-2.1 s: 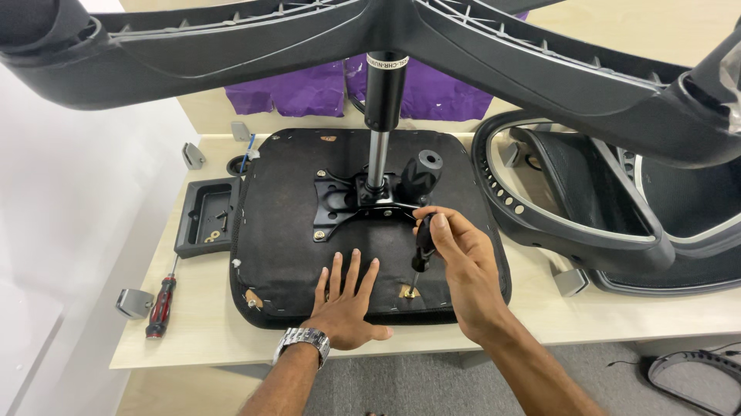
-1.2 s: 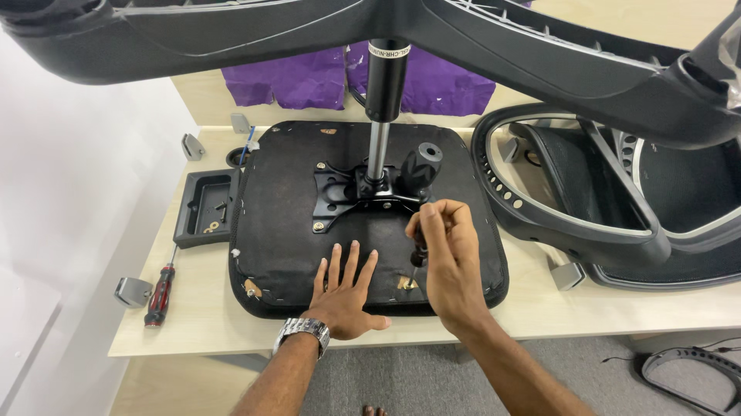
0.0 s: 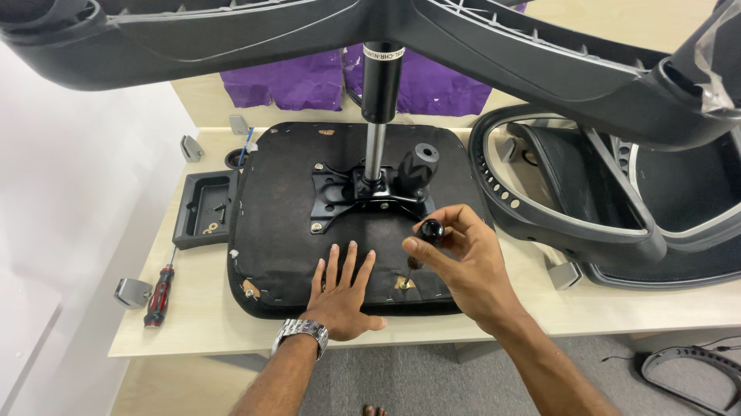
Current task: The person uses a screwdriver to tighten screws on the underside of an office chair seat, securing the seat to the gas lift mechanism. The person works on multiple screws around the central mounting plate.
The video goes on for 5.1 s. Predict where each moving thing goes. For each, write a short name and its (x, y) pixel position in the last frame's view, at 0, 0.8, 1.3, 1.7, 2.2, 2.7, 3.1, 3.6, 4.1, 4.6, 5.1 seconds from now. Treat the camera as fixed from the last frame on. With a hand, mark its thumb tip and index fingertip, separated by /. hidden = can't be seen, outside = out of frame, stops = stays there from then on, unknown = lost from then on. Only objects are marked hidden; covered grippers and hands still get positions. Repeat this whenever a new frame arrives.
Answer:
black-handled screwdriver: (424, 245) (428, 241) (423, 238) (423, 239) (431, 241) (434, 251) (434, 248) (433, 246) (437, 248) (448, 246) (436, 242)
left hand: (384, 328)/(370, 254) (379, 324)/(369, 251) (375, 321)/(369, 251) (408, 302)/(407, 274) (375, 312)/(347, 259) (359, 343)/(346, 264) (359, 343)/(345, 263) (359, 344)/(346, 264) (361, 342)/(347, 261) (411, 304)/(405, 276) (407, 306)/(406, 280)
right hand: (410, 241)/(421, 230) (420, 214)/(426, 216) (437, 220)/(426, 199) (446, 211)/(429, 196) (444, 226)/(440, 204) (428, 215)/(474, 238) (431, 219)/(435, 229) (432, 225)/(436, 216) (436, 222)/(451, 217) (452, 234)/(453, 214) (442, 236)/(443, 198)

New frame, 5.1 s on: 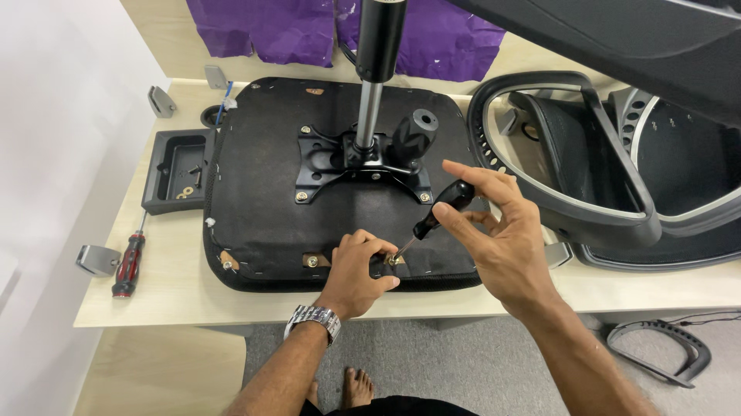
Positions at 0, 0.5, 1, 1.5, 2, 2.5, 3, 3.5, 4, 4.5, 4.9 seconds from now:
black-handled screwdriver: (433, 220) (431, 220) (436, 228) (433, 235) (434, 237) (433, 242) (431, 243) (428, 234) (429, 225) (434, 225) (424, 226)
left hand: (396, 284)/(396, 257) (395, 289)/(396, 259) (394, 287)/(395, 260) (396, 283)/(400, 258) (396, 278)/(399, 259) (401, 268)/(397, 264) (390, 276)/(378, 250) (346, 275)/(309, 222) stops
right hand: (440, 213)/(443, 172) (437, 209)/(441, 179) (447, 212)/(439, 195) (426, 210)/(450, 188) (446, 210)/(427, 206) (427, 235)/(452, 243) (432, 220)/(434, 226) (421, 239)/(432, 221) (437, 223)/(435, 203) (446, 209)/(466, 206) (421, 228)/(417, 210)

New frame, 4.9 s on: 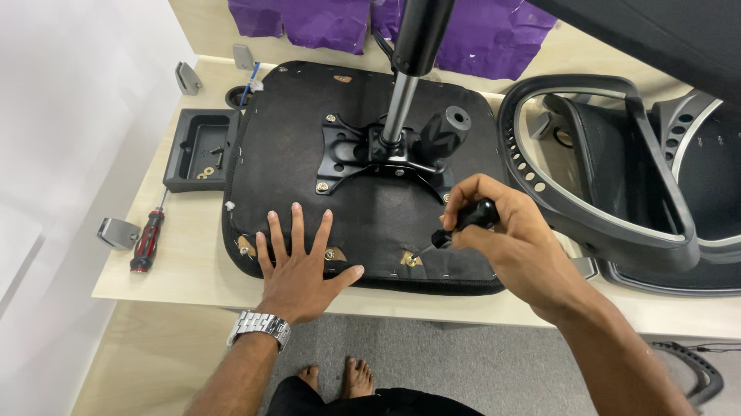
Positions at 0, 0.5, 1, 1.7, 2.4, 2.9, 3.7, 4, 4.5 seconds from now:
left hand: (361, 273)/(327, 215) (360, 274)/(326, 215) (417, 278)/(413, 248) (363, 282)/(330, 216) (365, 285)/(334, 218) (363, 285)/(332, 218) (288, 259)/(270, 283) (263, 255)/(203, 248) (269, 253)/(222, 226)
right hand: (447, 236)/(445, 216) (467, 211)/(478, 172) (483, 214)/(476, 179) (457, 216)/(453, 193) (454, 195)/(458, 200) (474, 232)/(481, 200) (463, 245)/(464, 217) (463, 237)/(456, 234) (451, 230)/(454, 229)

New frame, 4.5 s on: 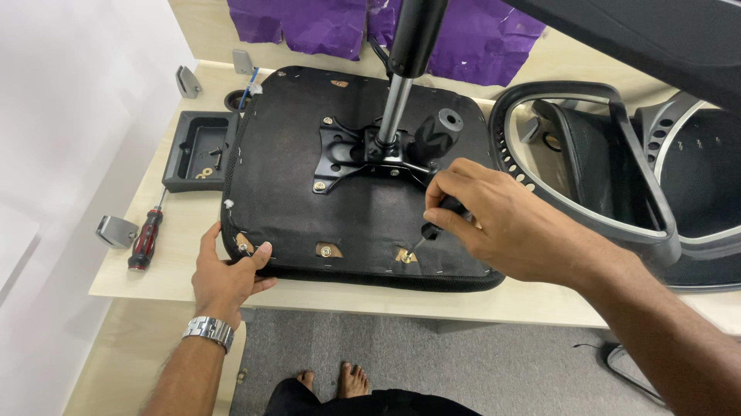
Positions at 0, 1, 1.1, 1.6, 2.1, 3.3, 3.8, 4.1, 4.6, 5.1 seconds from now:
black-handled screwdriver: (434, 226) (448, 233) (448, 233) (450, 235) (440, 237) (437, 226) (433, 244) (440, 244) (444, 226) (441, 225)
right hand: (448, 224)/(451, 224) (450, 208)/(472, 228) (451, 212)/(471, 230) (451, 228)/(457, 213) (413, 232)/(431, 210) (445, 229)/(446, 212) (415, 216)/(415, 220) (442, 232)/(469, 232) (442, 204)/(447, 196) (432, 204)/(441, 185)

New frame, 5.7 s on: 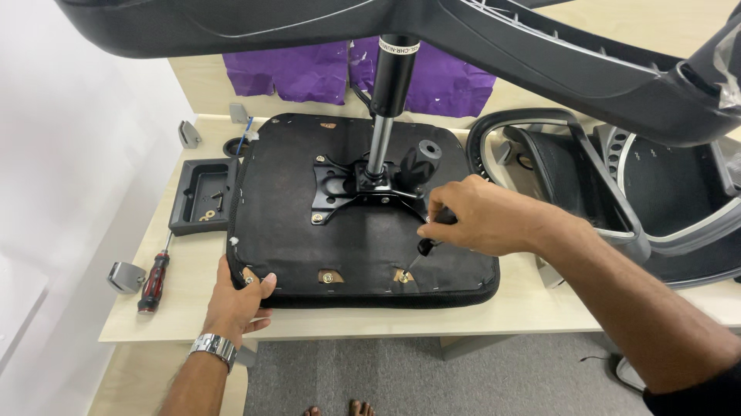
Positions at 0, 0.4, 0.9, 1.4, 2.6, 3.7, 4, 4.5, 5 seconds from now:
black-handled screwdriver: (430, 240) (426, 236) (434, 233) (428, 231) (436, 240) (468, 256) (467, 248) stops
left hand: (274, 281)/(235, 250) (275, 281)/(236, 252) (274, 281)/(234, 251) (274, 281)/(238, 253) (273, 281)/(234, 252) (411, 274)/(414, 279) (420, 274)/(404, 278) (419, 283)/(409, 280) (420, 271)/(395, 275)
right hand: (425, 235)/(444, 231) (448, 232)/(412, 227) (430, 227)/(418, 214) (437, 236)/(445, 217) (451, 246)/(440, 229) (458, 271)/(452, 261) (450, 254)/(450, 248) (447, 260)/(446, 254) (447, 261)/(446, 254)

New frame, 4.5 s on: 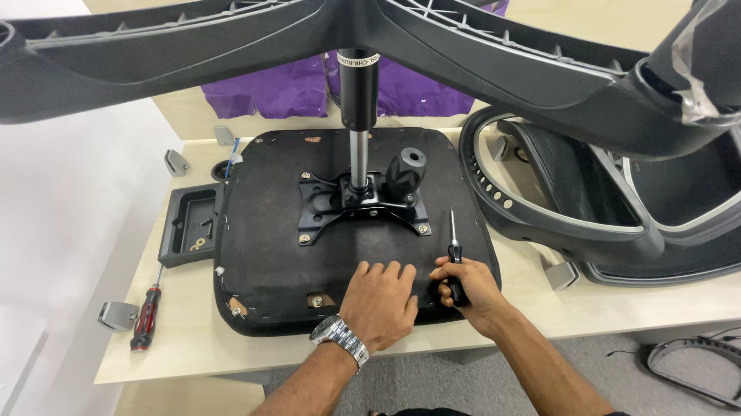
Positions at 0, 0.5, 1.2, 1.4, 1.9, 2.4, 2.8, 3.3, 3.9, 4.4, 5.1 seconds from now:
black-handled screwdriver: (455, 258) (455, 257) (456, 259) (457, 260) (442, 270) (416, 271) (404, 270) (354, 272) (346, 264) (339, 261) (293, 235)
brass-headed screw: hidden hidden (394, 283) (395, 291) (366, 271) (333, 283) (221, 267) (186, 248) (192, 241) stops
brass washer: hidden hidden hidden hidden (399, 290) (395, 290) hidden hidden hidden hidden (267, 255)
left hand: (410, 298)/(400, 295) (412, 284)/(388, 289) (403, 284)/(395, 283) (395, 277)/(391, 282) (368, 264)/(366, 266) (346, 284)/(346, 280) (239, 272)/(242, 264) (200, 260)/(205, 246) (200, 264)/(203, 246) (212, 252)/(200, 249) (261, 254)/(274, 260)
right hand: (440, 270)/(439, 263) (440, 271)/(439, 264) (439, 272)/(441, 264) (436, 266)/(443, 270) (415, 282)/(425, 292) (398, 291)/(407, 288) (385, 289)/(393, 295) (329, 291)/(338, 298) (318, 279)/(325, 285) (309, 277)/(316, 282) (275, 256)/(280, 260)

